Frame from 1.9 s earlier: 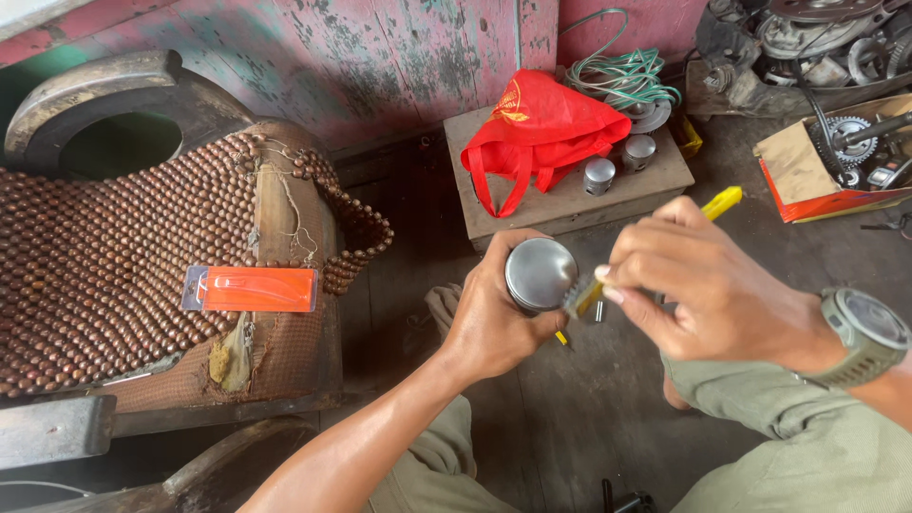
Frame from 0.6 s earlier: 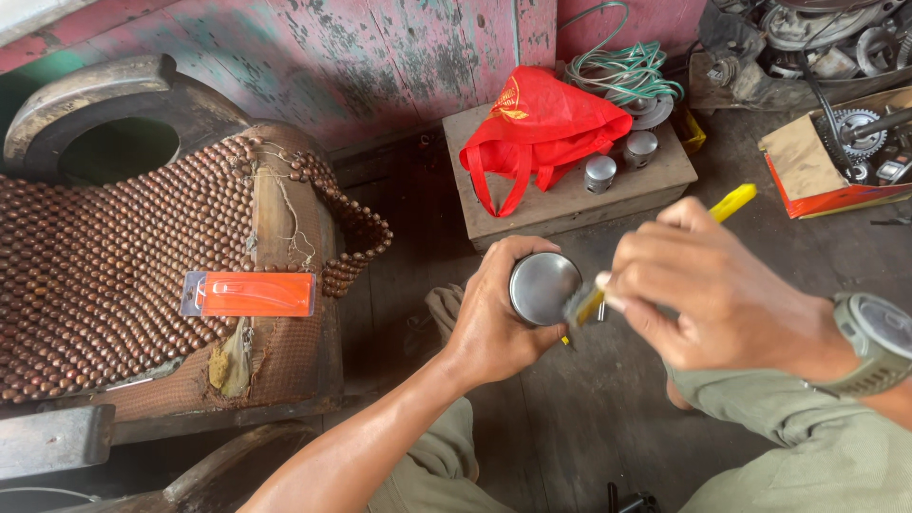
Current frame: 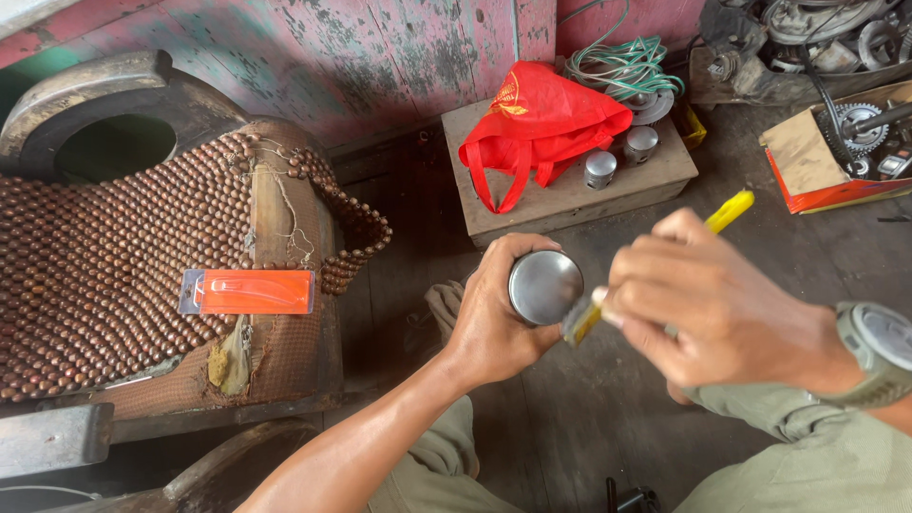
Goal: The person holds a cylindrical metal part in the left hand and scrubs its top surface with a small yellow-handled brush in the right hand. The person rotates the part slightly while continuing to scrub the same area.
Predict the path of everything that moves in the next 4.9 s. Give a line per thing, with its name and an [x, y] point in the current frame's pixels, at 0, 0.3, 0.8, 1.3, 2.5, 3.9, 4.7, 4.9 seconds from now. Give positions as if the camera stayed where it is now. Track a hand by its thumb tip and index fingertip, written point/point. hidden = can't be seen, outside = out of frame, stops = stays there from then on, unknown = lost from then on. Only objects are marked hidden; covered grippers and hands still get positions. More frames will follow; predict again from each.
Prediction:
small yellow-handled wire brush: [658, 266] [654, 274] [672, 250] [656, 267] [655, 271] [676, 236] [647, 283] [668, 250]
left hand: [573, 322]/[551, 251] [561, 320]/[552, 250] [562, 321]/[545, 247] [572, 321]/[554, 248] [564, 330]/[559, 257] [567, 330]/[562, 262] stops
right hand: [608, 309]/[620, 317] [604, 319]/[617, 326] [621, 288]/[627, 293] [607, 312]/[619, 321] [615, 311]/[617, 317] [625, 268]/[631, 277] [599, 324]/[617, 332] [617, 285]/[628, 294]

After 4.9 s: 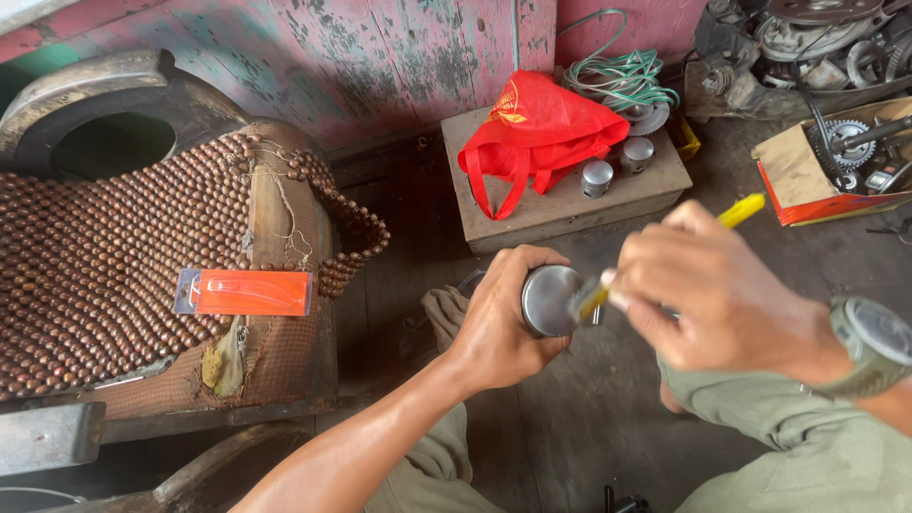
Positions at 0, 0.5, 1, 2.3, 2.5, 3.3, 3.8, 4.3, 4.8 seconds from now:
small yellow-handled wire brush: [667, 256] [646, 285] [667, 257] [673, 253] [655, 278] [664, 265] [643, 291] [671, 252] [650, 282]
left hand: [562, 337]/[561, 271] [570, 333]/[562, 270] [563, 334]/[560, 270] [564, 337]/[562, 270] [576, 335]/[563, 272] [563, 339]/[562, 275] [581, 330]/[566, 273] [563, 340]/[566, 276] [578, 328]/[563, 272]
right hand: [616, 290]/[626, 299] [593, 322]/[631, 336] [616, 289]/[623, 297] [616, 282]/[628, 289] [602, 316]/[621, 325] [607, 295]/[623, 304] [588, 329]/[621, 341] [614, 279]/[631, 289] [591, 317]/[623, 329]

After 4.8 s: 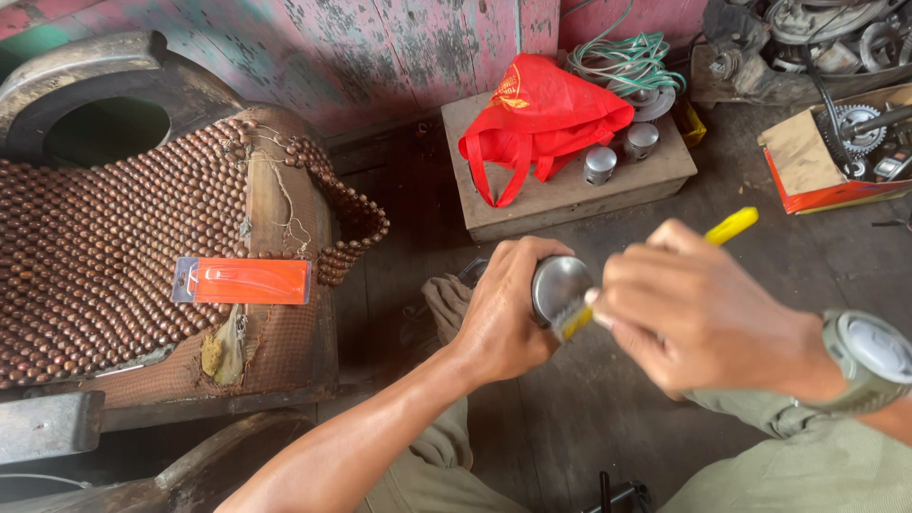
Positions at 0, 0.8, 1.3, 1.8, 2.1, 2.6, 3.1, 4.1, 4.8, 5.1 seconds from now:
small yellow-handled wire brush: [657, 272] [677, 235] [651, 281] [672, 242] [677, 238] [648, 281] [677, 238] stops
left hand: [581, 319]/[567, 262] [567, 329]/[567, 267] [579, 326]/[568, 268] [564, 328]/[563, 263] [568, 329]/[569, 265] [574, 324]/[565, 264] [568, 326]/[565, 262] [568, 321]/[558, 249] stops
right hand: [595, 308]/[628, 320] [619, 261]/[634, 268] [593, 315]/[622, 325] [612, 269]/[625, 275] [620, 263]/[635, 270] [588, 313]/[623, 326] [617, 262]/[636, 272] [624, 254]/[635, 259] [619, 253]/[634, 262] [616, 261]/[626, 264]

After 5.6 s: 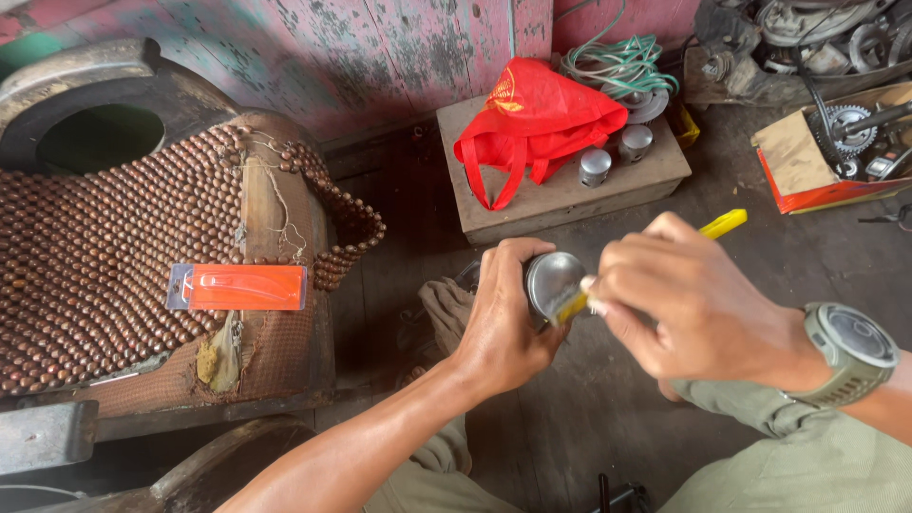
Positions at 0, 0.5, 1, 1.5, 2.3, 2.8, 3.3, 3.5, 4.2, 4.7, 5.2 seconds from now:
silver metal piston: [554, 285] [552, 283] [556, 286] [559, 287] [567, 296] [563, 297] [564, 299] [562, 297] [566, 300] [551, 278] [533, 266]
small yellow-handled wire brush: [647, 266] [668, 236] [649, 267] [660, 251] [661, 235] [648, 270] [657, 253] [666, 236] [661, 241] [709, 181] [679, 193]
left hand: [563, 322]/[548, 253] [560, 316]/[543, 252] [566, 317]/[549, 254] [561, 322]/[551, 252] [559, 336]/[557, 265] [558, 327]/[553, 262] [556, 334]/[555, 265] [557, 330]/[554, 264] [555, 331]/[557, 269] [561, 289]/[554, 232] [493, 222]/[562, 250]
right hand: [597, 294]/[608, 303] [609, 260]/[620, 263] [595, 297]/[615, 307] [595, 280]/[623, 292] [599, 260]/[628, 275] [586, 302]/[618, 314] [595, 280]/[631, 297] [601, 261]/[629, 273] [597, 266]/[619, 273] [666, 185]/[671, 184] [643, 195]/[650, 195]

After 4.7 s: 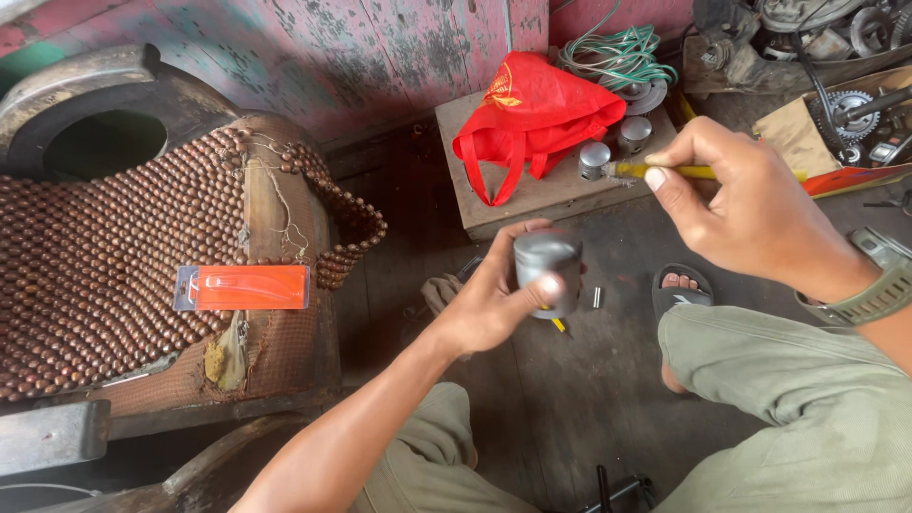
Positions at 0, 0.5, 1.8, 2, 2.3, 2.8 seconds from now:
silver metal piston: [547, 272] [529, 261] [518, 263] [520, 262] [537, 263] [542, 259]
small yellow-handled wire brush: [701, 172] [672, 186] [659, 200] [657, 202] [658, 202] [663, 197]
left hand: [556, 282]/[549, 227] [489, 219]/[558, 244] [478, 225]/[553, 230] [480, 226]/[545, 227] [572, 310]/[547, 234] [577, 287]/[553, 219]
right hand: [658, 177]/[664, 176] [636, 188]/[643, 188] [623, 206]/[629, 204] [621, 213]/[620, 202] [623, 208]/[629, 202] [627, 203]/[631, 198]

